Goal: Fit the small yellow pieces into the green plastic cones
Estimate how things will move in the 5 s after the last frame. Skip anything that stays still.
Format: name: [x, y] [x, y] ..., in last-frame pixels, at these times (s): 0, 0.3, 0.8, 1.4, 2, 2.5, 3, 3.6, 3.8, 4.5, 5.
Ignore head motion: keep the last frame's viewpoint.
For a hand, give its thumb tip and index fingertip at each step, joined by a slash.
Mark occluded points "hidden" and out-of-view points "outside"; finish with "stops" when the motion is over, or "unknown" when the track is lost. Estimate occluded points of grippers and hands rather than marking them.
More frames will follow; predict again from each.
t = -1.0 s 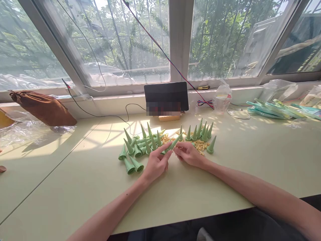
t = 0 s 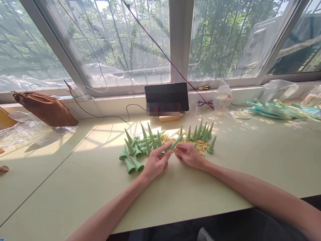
left hand: [173, 151]/[172, 143] [173, 151]/[172, 144] [173, 151]/[172, 143] [173, 151]/[172, 143] [172, 150]/[172, 143] [172, 150]/[175, 147] [173, 153]/[178, 156] [172, 153]/[177, 157] [172, 153]/[177, 158] [173, 151]/[174, 153] [175, 155]/[172, 154]
right hand: [174, 149]/[181, 157] [174, 150]/[181, 157] [174, 150]/[181, 157] [174, 149]/[181, 157] [173, 148]/[178, 156] [171, 156]/[180, 157] [171, 155]/[180, 157] [171, 155]/[181, 157] [172, 156]/[180, 158] [172, 155]/[180, 157] [179, 141]/[186, 149]

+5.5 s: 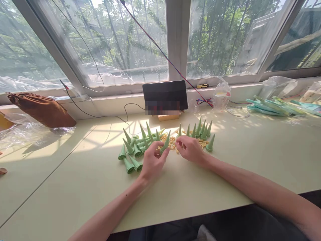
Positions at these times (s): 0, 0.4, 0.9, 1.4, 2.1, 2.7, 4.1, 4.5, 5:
green plastic cone: [166, 144] [166, 142] [165, 142] [168, 143] [172, 147] [167, 143] [163, 141] stops
left hand: [170, 149]/[166, 149] [169, 149]/[167, 150] [169, 148]/[166, 151] [172, 150]/[168, 153] [175, 154]/[173, 156] [171, 149]/[168, 153] [167, 147]/[164, 150] stops
right hand: [177, 143]/[178, 146] [174, 152]/[179, 153] [175, 150]/[178, 153] [175, 148]/[175, 151] [177, 150]/[177, 153] [175, 147]/[173, 145] [175, 151]/[173, 152] stops

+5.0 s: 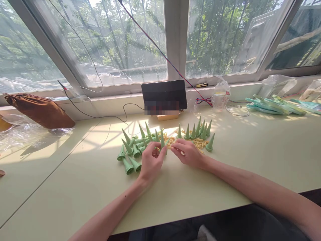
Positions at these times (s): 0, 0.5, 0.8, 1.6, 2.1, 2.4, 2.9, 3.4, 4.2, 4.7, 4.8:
right hand: [173, 150]/[171, 151] [172, 151]/[170, 151] [172, 151]/[171, 151] [172, 151]/[174, 154] [172, 151]/[173, 153] [172, 150]/[179, 156] [171, 153]/[181, 156] [171, 151]/[182, 157] [171, 155]/[182, 156] [172, 150]/[181, 156] [171, 151]/[177, 154]

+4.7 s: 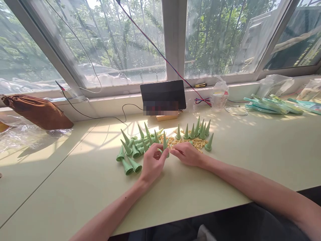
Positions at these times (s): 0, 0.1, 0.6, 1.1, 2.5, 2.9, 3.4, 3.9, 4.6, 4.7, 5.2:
right hand: [171, 151]/[180, 156] [171, 151]/[176, 154] [171, 150]/[174, 152] [171, 151]/[174, 152] [172, 150]/[173, 151] [173, 149]/[176, 154] [172, 150]/[174, 154] [172, 150]/[174, 153] [172, 151]/[171, 155] [172, 151]/[172, 155] [172, 151]/[174, 157]

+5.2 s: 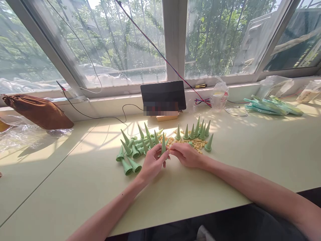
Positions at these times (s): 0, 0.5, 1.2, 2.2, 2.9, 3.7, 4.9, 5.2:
right hand: [172, 151]/[174, 157] [172, 151]/[175, 158] [171, 152]/[174, 160] [172, 151]/[175, 158] [172, 151]/[174, 158] [171, 151]/[175, 160] [171, 152]/[180, 158] [171, 152]/[181, 158]

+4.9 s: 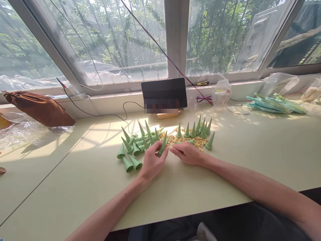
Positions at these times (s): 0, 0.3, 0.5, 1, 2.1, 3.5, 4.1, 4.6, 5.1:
green plastic cone: [164, 145] [163, 145] [161, 144] [160, 144] [167, 147] [167, 147] [167, 147] [167, 155] [177, 140]
left hand: [169, 149]/[168, 150] [169, 149]/[168, 150] [167, 147]/[166, 149] [164, 145]/[166, 144] [163, 146]/[164, 145] [165, 145]/[169, 145] [166, 146]/[171, 145] [173, 152]/[179, 143] [166, 147]/[171, 145]
right hand: [172, 150]/[180, 156] [172, 150]/[181, 156] [171, 150]/[182, 155] [171, 151]/[182, 155] [172, 154]/[179, 157] [172, 151]/[170, 152] [172, 150]/[170, 150] [170, 157]/[174, 160] [178, 142]/[177, 141]

